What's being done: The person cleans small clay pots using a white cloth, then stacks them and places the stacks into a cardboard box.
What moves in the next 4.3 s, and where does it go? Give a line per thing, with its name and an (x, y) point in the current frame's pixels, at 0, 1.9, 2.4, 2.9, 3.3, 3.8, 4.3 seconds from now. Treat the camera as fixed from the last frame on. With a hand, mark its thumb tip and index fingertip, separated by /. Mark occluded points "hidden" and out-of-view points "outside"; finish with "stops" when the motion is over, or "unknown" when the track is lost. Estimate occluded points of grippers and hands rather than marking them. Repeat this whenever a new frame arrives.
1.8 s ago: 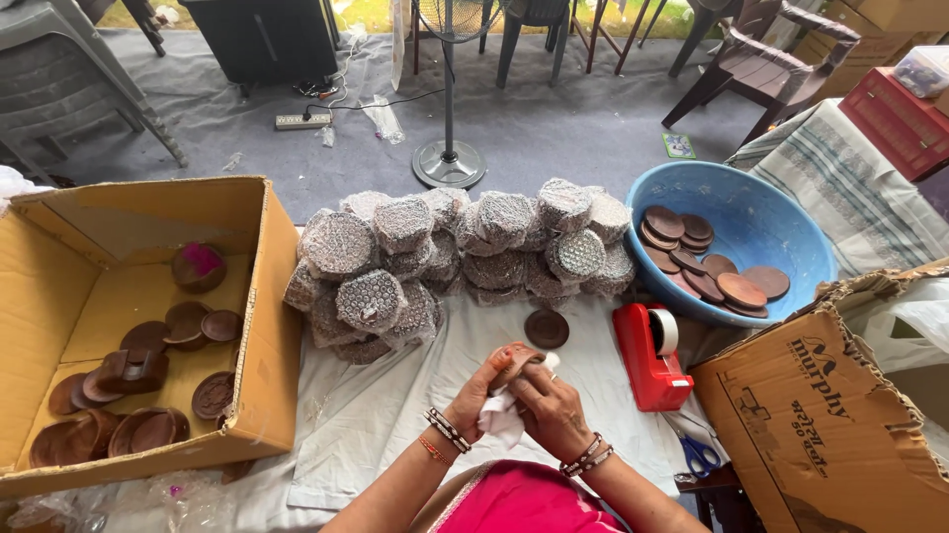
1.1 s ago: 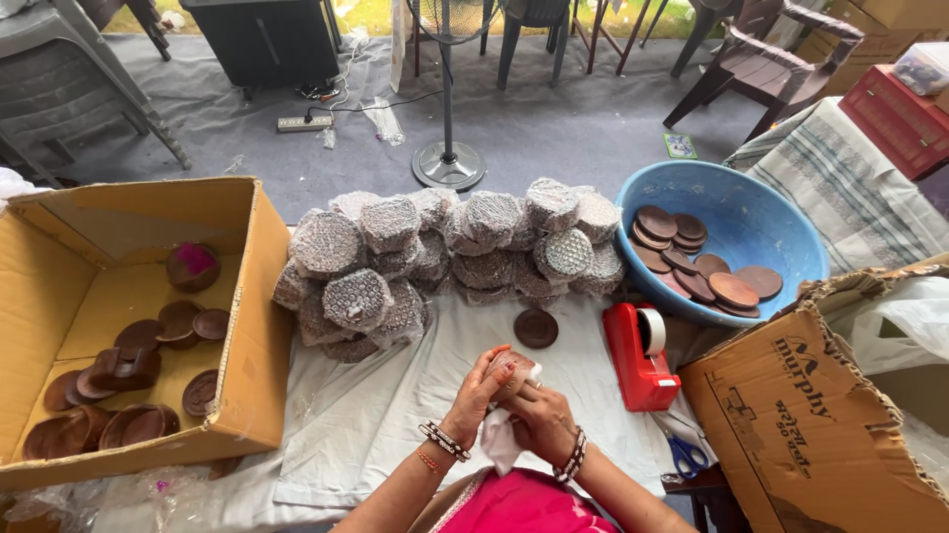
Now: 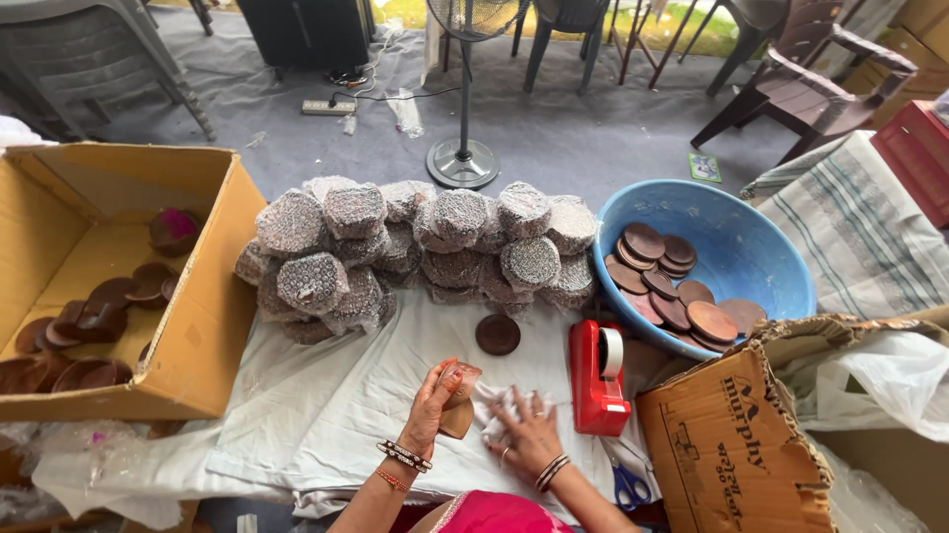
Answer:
round brown clay pot: (457, 397) (371, 374) (362, 366) (394, 356) (412, 371) (430, 375) (421, 369)
white cloth: (507, 410) (400, 382) (396, 372) (409, 363) (413, 379) (433, 406) (429, 398)
left hand: (453, 375)/(457, 361) (358, 341)/(397, 350) (349, 334)/(391, 340) (380, 329)/(418, 324) (404, 344)/(432, 338) (425, 366)/(440, 348) (406, 357)/(436, 339)

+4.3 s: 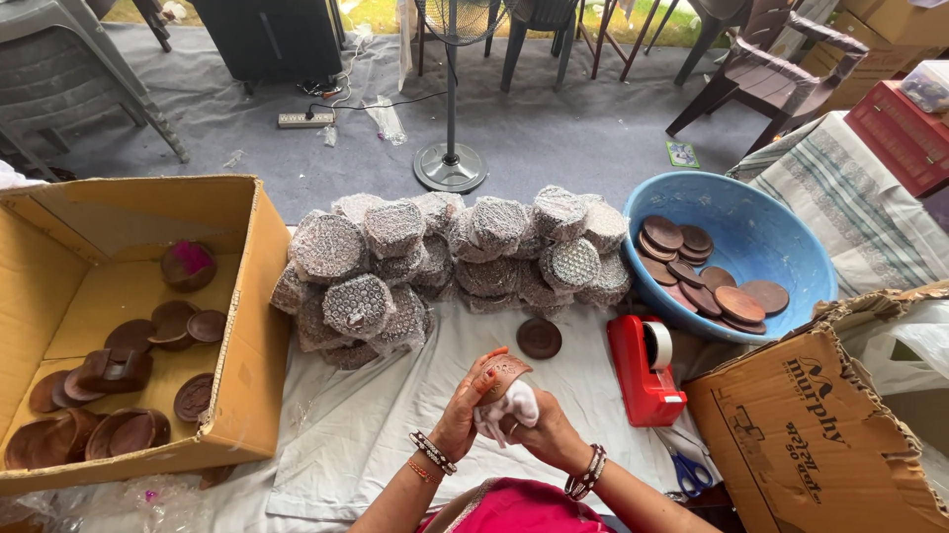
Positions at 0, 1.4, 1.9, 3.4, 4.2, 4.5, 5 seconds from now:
round brown clay pot: (500, 382) (498, 389) (499, 393) (480, 392) (479, 392) (488, 391) (488, 391)
white cloth: (509, 410) (506, 411) (500, 405) (564, 418) (582, 426) (593, 431) (574, 416)
left hand: (490, 372)/(507, 350) (491, 378)/(502, 353) (496, 370)/(505, 355) (430, 387)/(436, 384) (452, 393)/(446, 389) (458, 420)/(458, 410) (450, 434)/(456, 425)
right hand: (502, 421)/(497, 408) (504, 429)/(501, 419) (510, 406)/(510, 382) (582, 403)/(579, 401) (577, 408)/(572, 408) (581, 409)/(575, 409) (571, 362)/(582, 338)

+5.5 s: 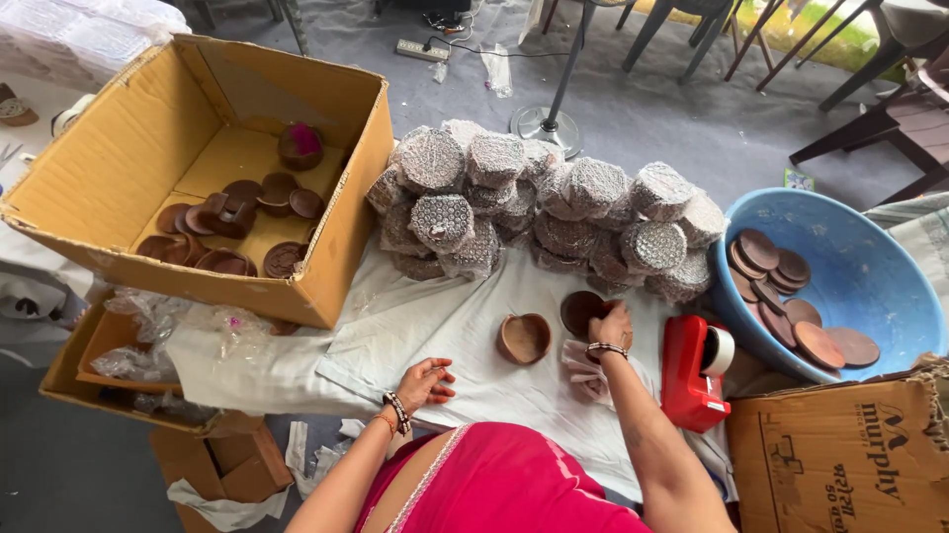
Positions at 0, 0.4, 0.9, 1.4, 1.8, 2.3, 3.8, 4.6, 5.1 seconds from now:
white cloth: (584, 372) (584, 372) (584, 372) (580, 368) (597, 370) (605, 369) hidden (624, 376) (624, 376)
dark rimmed clay lid: (583, 312) (535, 335) (529, 334) (587, 319) stops
left hand: (443, 369)/(450, 363) (447, 367)/(454, 363) (449, 368)/(456, 362) (366, 267)/(374, 247) (185, 154)/(177, 145) (246, 203)/(228, 186) (206, 211)/(195, 206) (238, 197)/(242, 178) (253, 185)/(237, 177)
right hand: (594, 318)/(609, 304) (557, 330)/(566, 320) (547, 331)/(553, 321) (604, 347)/(606, 345) (595, 359)/(599, 356) (601, 362)/(606, 365) unknown

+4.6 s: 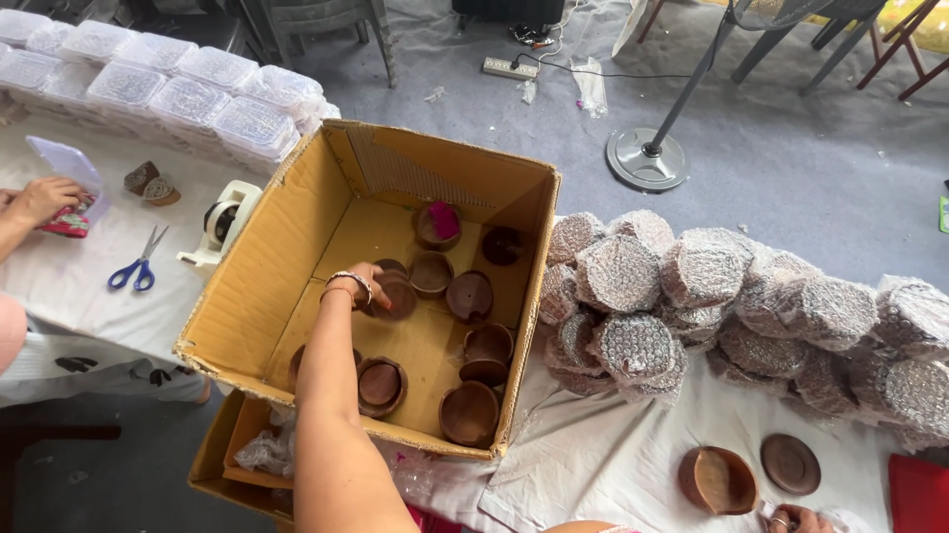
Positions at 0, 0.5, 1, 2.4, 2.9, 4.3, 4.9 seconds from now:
carved brown clay disc: (391, 296) (395, 284) (413, 307) (632, 456) (638, 467) (722, 504) (722, 504)
brown clay disc: hidden hidden hidden (623, 465) hidden (657, 479) (646, 447)
small brown clay disc: hidden hidden hidden hidden (579, 461) (569, 458) (553, 439)
plain brown clay disc: hidden hidden hidden (605, 460) (599, 468) (587, 467) hidden
left hand: (389, 312)/(386, 281) (399, 291)/(377, 276) (416, 312)/(402, 282) (598, 457)/(591, 431) (643, 491)/(640, 448) (642, 491)/(630, 437) (614, 486)/(592, 421)

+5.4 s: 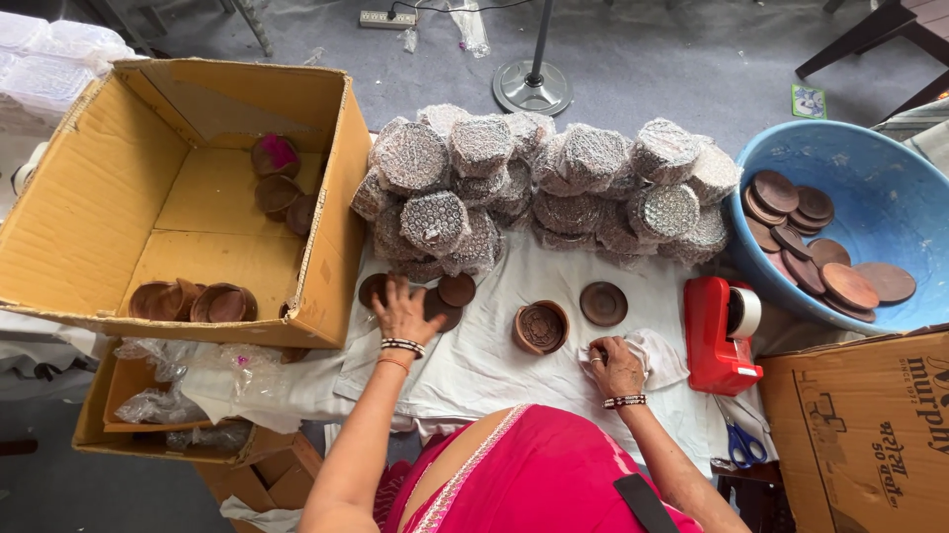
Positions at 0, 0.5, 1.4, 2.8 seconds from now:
patterned brown clay disc: (442, 309) (435, 299) (539, 322) (542, 320)
left hand: (441, 313)/(418, 285) (445, 317)/(431, 301) (527, 332)/(522, 306) (523, 347)/(523, 302)
right hand: (591, 351)/(593, 347) (591, 350)/(593, 346) (591, 351)/(592, 348) (542, 358)/(526, 331)

